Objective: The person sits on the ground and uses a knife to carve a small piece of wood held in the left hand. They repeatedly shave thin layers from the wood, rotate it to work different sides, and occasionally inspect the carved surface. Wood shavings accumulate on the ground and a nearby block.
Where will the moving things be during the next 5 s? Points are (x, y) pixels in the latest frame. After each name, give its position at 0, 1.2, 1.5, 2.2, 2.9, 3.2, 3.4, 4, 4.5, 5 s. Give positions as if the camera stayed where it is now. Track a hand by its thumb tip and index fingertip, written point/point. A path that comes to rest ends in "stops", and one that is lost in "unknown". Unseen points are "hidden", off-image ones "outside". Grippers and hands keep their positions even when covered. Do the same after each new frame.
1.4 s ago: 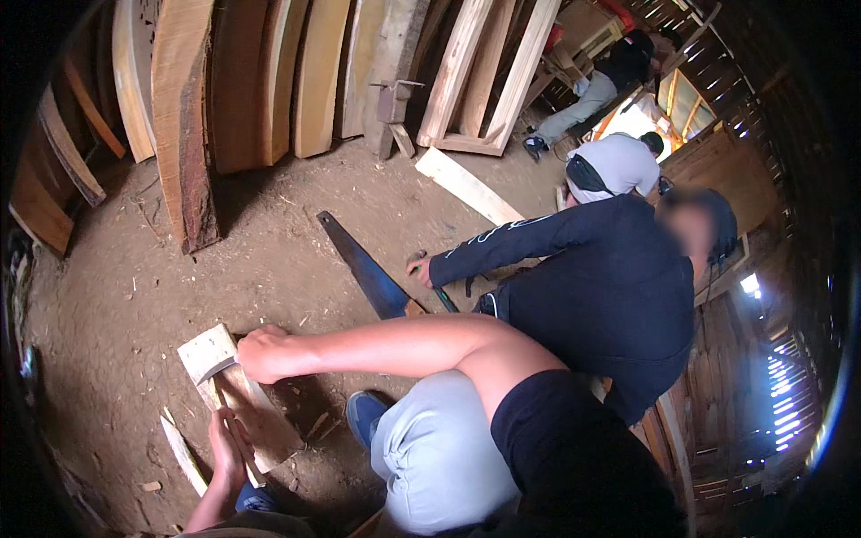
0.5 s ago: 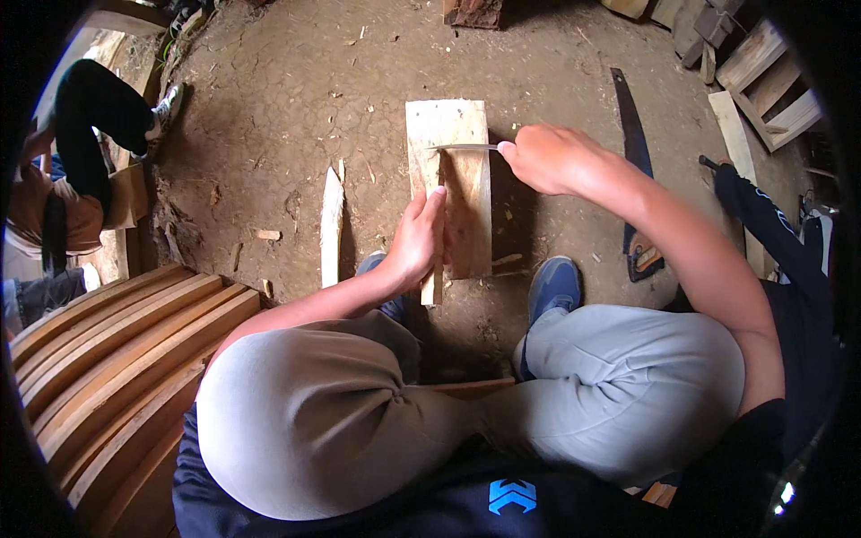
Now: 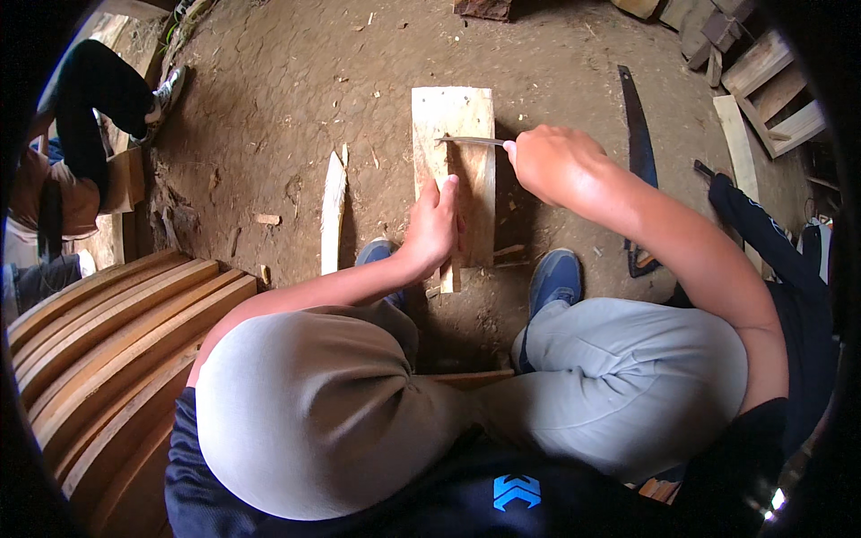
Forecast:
curved knife with wooden handle: (499, 143) (501, 152) (499, 160) (485, 157) (479, 151) (467, 148) (472, 151) (492, 150) (487, 152) (482, 142)
small carved wooden stick: (448, 218) (459, 224) (456, 225) (445, 230) (437, 228) (430, 227) (435, 229) (435, 228) (428, 228) (427, 228)
left hand: (453, 178)/(454, 199) (468, 188)/(465, 204) (465, 185)/(464, 204) (450, 179)/(458, 199) (443, 178)/(447, 201) (437, 179)/(441, 203) (445, 181)/(443, 207) (444, 184)/(449, 201) (440, 182)/(437, 208) (435, 182)/(438, 207)
right hand: (525, 154)/(536, 163) (516, 150)/(549, 172) (515, 161)/(543, 178) (517, 176)/(522, 187) (516, 196)/(512, 177) (508, 189)/(502, 176) (514, 195)/(506, 179) (503, 151)/(531, 168) (524, 173)/(528, 177) (513, 172)/(514, 166)

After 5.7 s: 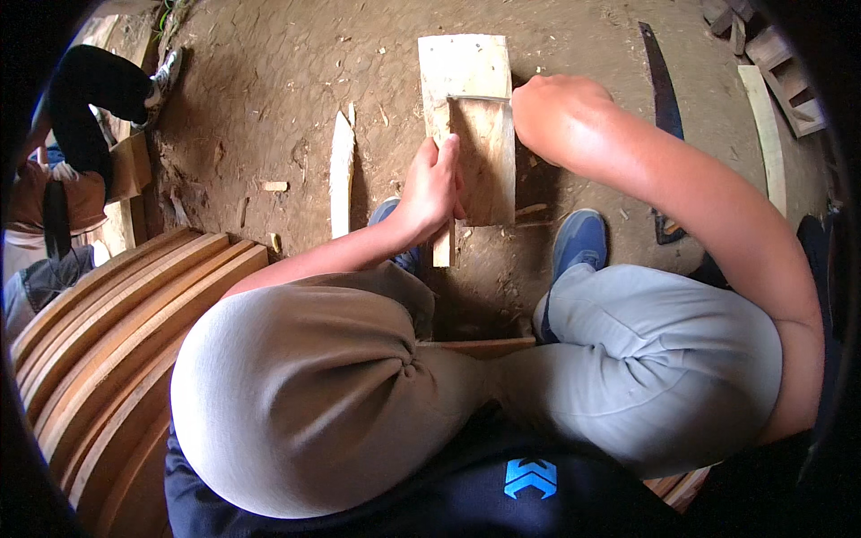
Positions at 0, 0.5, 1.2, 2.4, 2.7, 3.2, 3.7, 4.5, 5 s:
curved knife with wooden handle: (507, 101) (499, 90) (518, 57) (476, 65) (476, 65) (473, 65) (463, 61) (466, 54) (477, 58)
small carved wooden stick: (443, 184) (443, 181) (452, 178) (450, 172) (449, 170) (446, 165) (453, 161) (457, 145) (448, 164)
left hand: (453, 136)/(453, 163) (453, 133)/(453, 161) (452, 134)/(463, 174) (446, 137)/(464, 171) (447, 143)/(462, 175) (448, 137)/(466, 158) (456, 148)/(468, 169) (458, 121)/(475, 141) (451, 119)/(481, 142)
right hand: (559, 135)/(550, 124) (537, 121)/(533, 108) (522, 66)/(538, 70) (479, 79)/(466, 74) (483, 80)/(467, 73) (474, 86)/(462, 87) (475, 86)/(468, 79) (481, 62)/(472, 70) (482, 69)/(471, 76)

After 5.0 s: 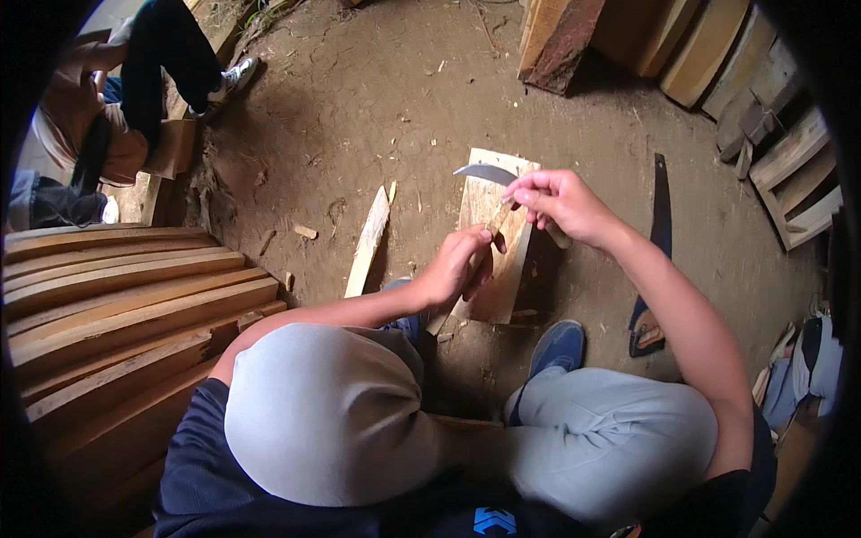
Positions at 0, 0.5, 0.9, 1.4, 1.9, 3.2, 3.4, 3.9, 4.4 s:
curved knife with wooden handle: (517, 183) (522, 192) (538, 189) (544, 230) (541, 230) (564, 206) (572, 173) (576, 177) (539, 189)
small carved wooden stick: (471, 265) (461, 275) (460, 280) (457, 288) (457, 292) (459, 253) (430, 225) (398, 203) (399, 206)
left hand: (484, 230)/(501, 252) (471, 234)/(484, 265) (474, 233)/(478, 264) (478, 237)/(482, 267) (481, 238)/(485, 266) (501, 272)/(482, 246) (469, 207)/(446, 214) (426, 175)/(408, 190) (429, 181)/(411, 192)
right hand: (518, 194)/(507, 196) (533, 227)/(547, 199) (546, 198)/(561, 205) (557, 233)/(576, 252) (552, 232)/(573, 246) (570, 202)/(582, 222) (577, 185)/(583, 196) (583, 189)/(591, 186) (546, 191)/(547, 194)

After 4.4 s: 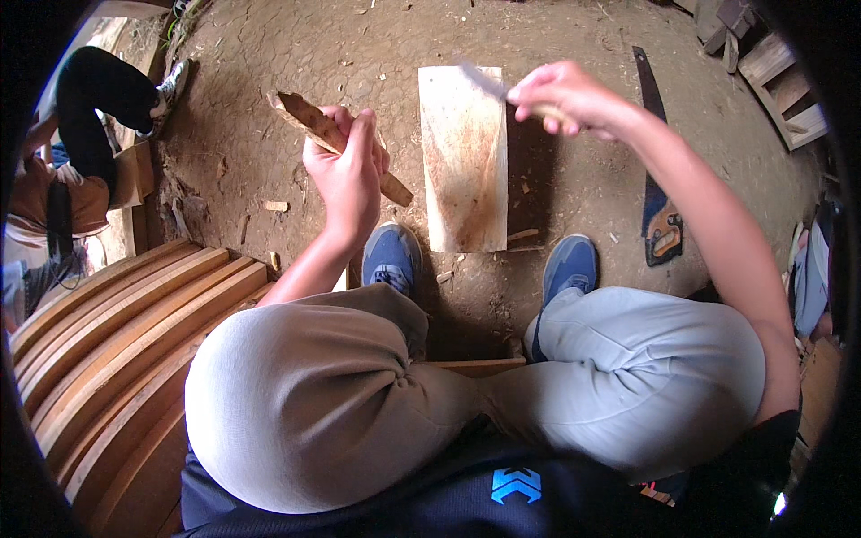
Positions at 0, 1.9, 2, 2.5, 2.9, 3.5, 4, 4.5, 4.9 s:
curved knife with wooden handle: (507, 94) (538, 128) (525, 203) (527, 113) (537, 142) (544, 110) (513, 176) (504, 174) (529, 107)
right hand: (515, 95)/(519, 98) (566, 135)/(558, 122) (548, 201)/(542, 189) (550, 119)/(545, 107) (558, 148)/(552, 135) (567, 113)/(563, 103) (532, 169)/(525, 160) (521, 160)/(514, 151) (549, 110)/(545, 99)

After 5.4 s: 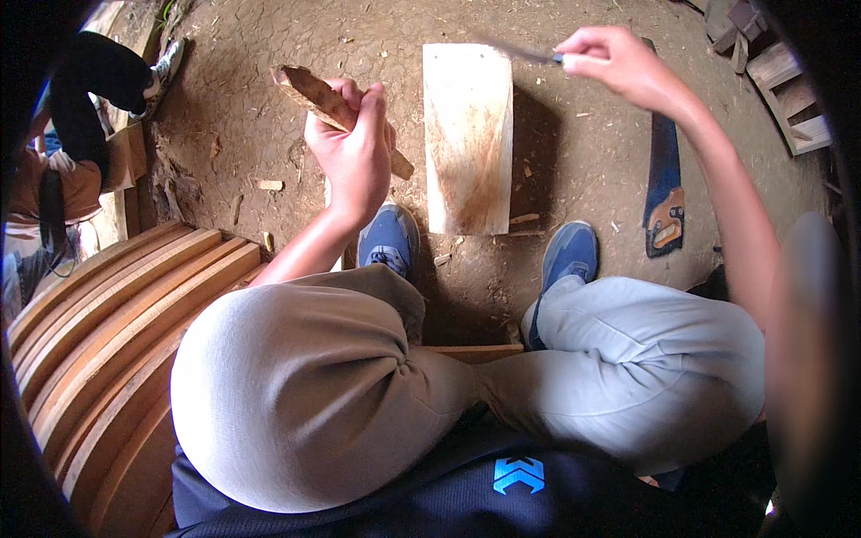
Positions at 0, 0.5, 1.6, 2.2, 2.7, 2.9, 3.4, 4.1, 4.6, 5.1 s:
curved knife with wooden handle: (552, 58) (561, 35) (600, 17) (583, 32) (556, 59) (542, 69) (529, 118) (526, 122) (506, 114) (511, 102)
small carved wooden stick: (347, 121) (351, 121) (365, 120) (411, 143) (437, 181) (445, 191) (452, 196) (464, 202) (474, 198) (473, 202)
left hand: (380, 85)/(358, 105) (383, 88)/(361, 107) (394, 88)/(377, 92) (440, 109)/(436, 121) (469, 141)/(474, 158) (468, 142)/(471, 163) (472, 147)/(472, 164) (477, 147)/(476, 164) (482, 142)/(483, 163) (482, 147)/(482, 173)
right hand: (571, 64)/(566, 58) (575, 41)/(570, 35) (610, 24)/(610, 33) (590, 43)/(588, 44) (565, 67)/(564, 66) (551, 78)/(560, 89) (544, 119)/(570, 137) (544, 130)/(564, 138) (543, 136)/(552, 142) (532, 108)/(558, 118)

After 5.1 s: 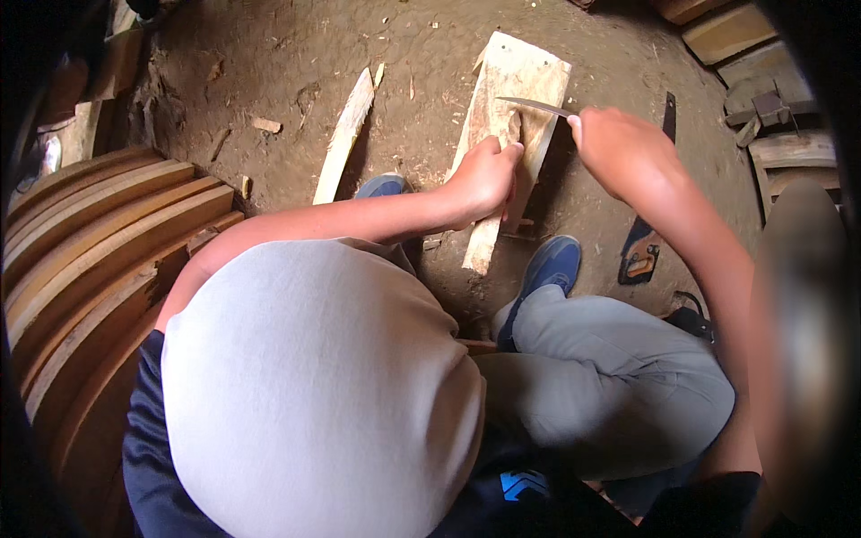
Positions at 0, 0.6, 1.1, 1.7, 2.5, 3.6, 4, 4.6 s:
curved knife with wooden handle: (565, 114) (569, 131) (559, 120) (569, 136) (555, 132) (557, 140) (553, 139) (553, 134)
right hand: (586, 127)/(599, 143) (592, 141)/(606, 156) (585, 142)/(593, 147) (586, 148)/(596, 163) (575, 160)/(578, 158) (574, 167)/(574, 165) (569, 167)/(570, 162) (567, 145)/(585, 172)

